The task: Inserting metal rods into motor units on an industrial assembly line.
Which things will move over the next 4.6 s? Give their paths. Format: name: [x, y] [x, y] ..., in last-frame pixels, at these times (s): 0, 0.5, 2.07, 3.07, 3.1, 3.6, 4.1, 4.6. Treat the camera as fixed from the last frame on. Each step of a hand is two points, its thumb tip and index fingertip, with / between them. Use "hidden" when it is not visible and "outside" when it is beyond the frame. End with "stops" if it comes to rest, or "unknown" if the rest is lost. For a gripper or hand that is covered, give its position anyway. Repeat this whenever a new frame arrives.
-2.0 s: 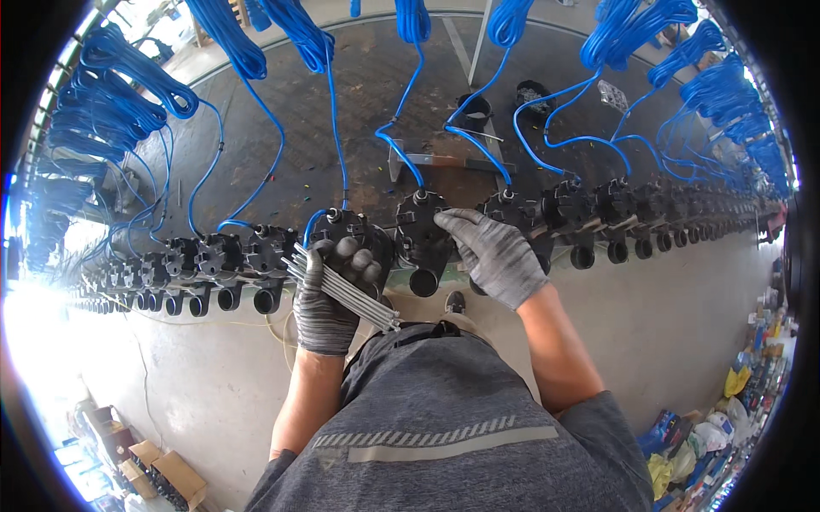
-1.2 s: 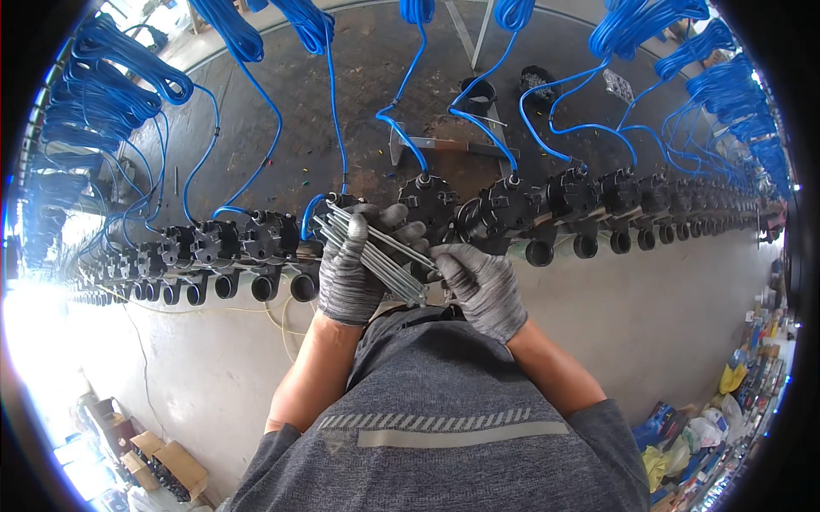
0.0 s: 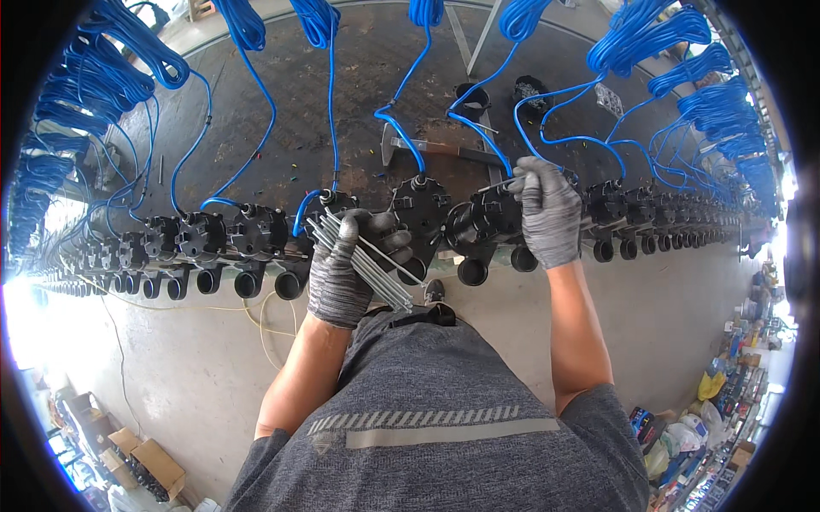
bundle of metal rods: [363, 261] [363, 259] [427, 246] [464, 256] [466, 253] [470, 227] [458, 242] [442, 233]
left hand: [344, 223]/[365, 214] [338, 218]/[356, 209] [396, 199]/[423, 198] [441, 211]/[455, 211] [441, 208]/[455, 207] [444, 179]/[463, 179] [445, 194]/[464, 196] [425, 181]/[445, 186]
right hand: [528, 173]/[521, 163] [463, 222]/[461, 204] [463, 283]/[458, 276] [544, 175]/[538, 161] [536, 180]/[526, 166] [507, 260]/[501, 258] [612, 211]/[607, 200] [543, 231]/[537, 215]

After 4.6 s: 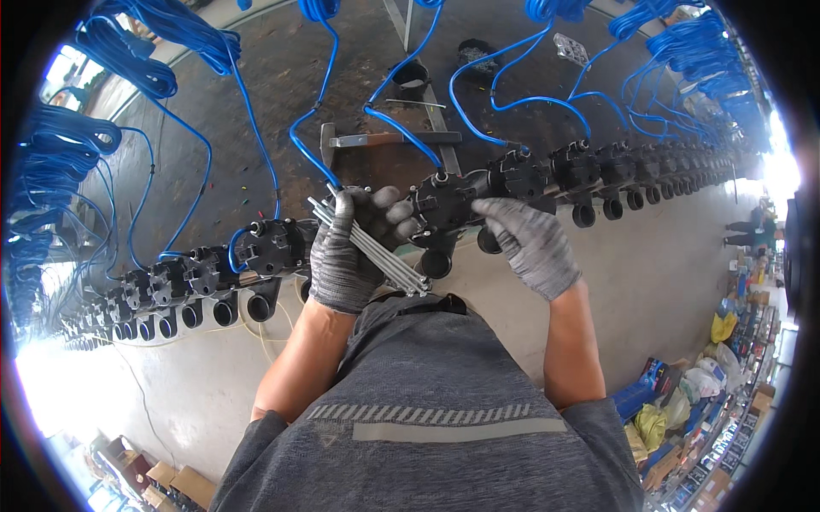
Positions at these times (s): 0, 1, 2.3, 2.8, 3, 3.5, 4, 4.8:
bundle of metal rods: [369, 247] [379, 255] [415, 248] [432, 243] [432, 254] [431, 255] [454, 244] [483, 238]
thin metal rod: hidden hidden hidden [466, 213] [542, 178] [520, 204] hidden hidden
left hand: [341, 195]/[364, 196] [360, 208]/[382, 208] [359, 205]/[388, 197] [393, 196]/[421, 196] [396, 202]/[422, 207] [387, 207]/[416, 214] [409, 201]/[442, 205] [446, 193]/[474, 196]
right hand: [495, 218]/[486, 201] [543, 161]/[539, 150] [504, 188]/[485, 167] [514, 223]/[509, 220] [587, 178]/[577, 168] [538, 200]/[530, 187] [500, 269]/[496, 272] [596, 176]/[589, 166]

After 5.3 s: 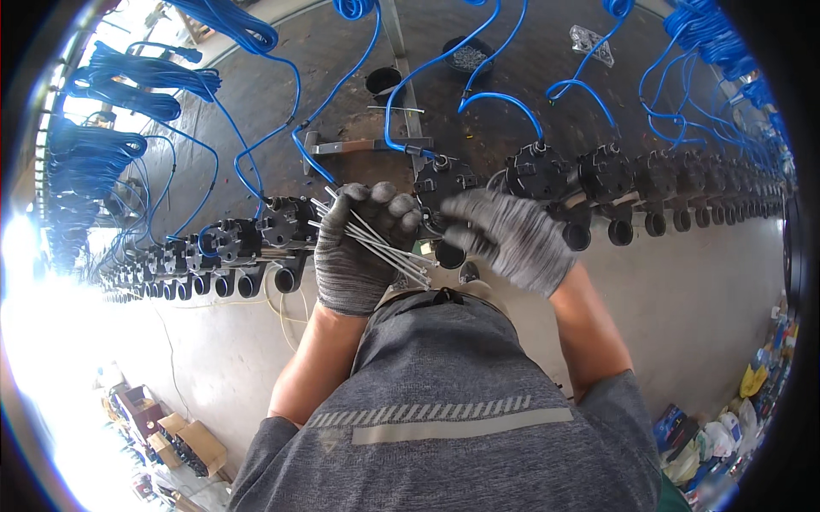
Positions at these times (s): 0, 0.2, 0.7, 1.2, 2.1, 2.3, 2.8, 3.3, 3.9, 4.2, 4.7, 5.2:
bundle of metal rods: [372, 241] [380, 239] [406, 244] [441, 253] [421, 233] [414, 234] [393, 219] [362, 205] [358, 190] [366, 204] [388, 210] [387, 205]
thin metal rod: hidden [384, 236] [477, 201] [515, 218] [490, 214] [488, 198] [502, 154] [493, 152] hidden hidden hidden hidden
thin metal rod: hidden hidden hidden hidden hidden hidden hidden hidden hidden [383, 193] [462, 180] [524, 149]
left hand: [340, 199]/[358, 196] [349, 195]/[369, 193] [404, 202]/[424, 205] [458, 222]/[469, 226] [440, 199]/[458, 210] [432, 202]/[454, 211] [408, 191]/[415, 193] [364, 167]/[371, 164] [343, 153]/[354, 137] [343, 158]/[355, 144] [359, 163]/[372, 150] [354, 166]/[365, 152]
right hand: [452, 238]/[446, 214] [441, 262]/[444, 249] [531, 191]/[523, 170] [557, 214]/[546, 191] [542, 223]/[535, 194] [538, 191]/[535, 173] [574, 142]/[571, 129] [515, 146]/[517, 131] [411, 230]/[415, 218] [428, 214]/[437, 204] [542, 189]/[549, 173] [551, 133]/[547, 123]

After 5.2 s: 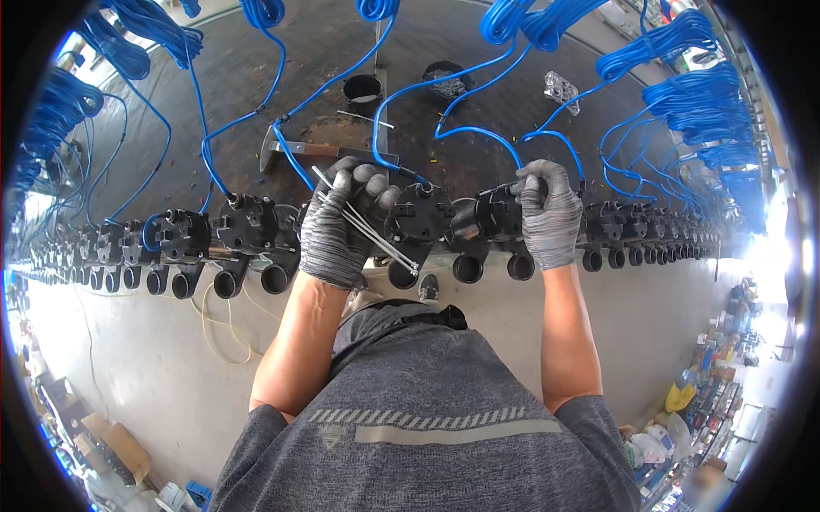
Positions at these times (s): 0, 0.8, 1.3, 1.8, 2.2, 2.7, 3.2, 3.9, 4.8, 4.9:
bundle of metal rods: [364, 223] [380, 215] [411, 226] [402, 228] [412, 229] hidden hidden hidden hidden hidden
thin metal rod: hidden hidden [435, 221] [514, 235] hidden hidden hidden hidden hidden hidden
thin metal rod: hidden hidden hidden hidden hidden [471, 218] [557, 190] hidden hidden hidden
left hand: [337, 177]/[349, 163] [323, 163]/[346, 142] [360, 170]/[395, 150] [348, 179]/[386, 159] [352, 180]/[394, 155] [411, 177]/[457, 161] [436, 170]/[459, 155] [400, 183]/[438, 159] [399, 186]/[445, 179] [433, 199]/[470, 199]
right hand: [530, 177]/[529, 168] [487, 222]/[477, 210] [482, 242]/[477, 238] [546, 235]/[540, 227] [513, 233]/[505, 214] [523, 237]/[510, 235] [579, 185]/[576, 175] [542, 161]/[538, 147] [507, 261]/[490, 258] [528, 261]/[511, 250]

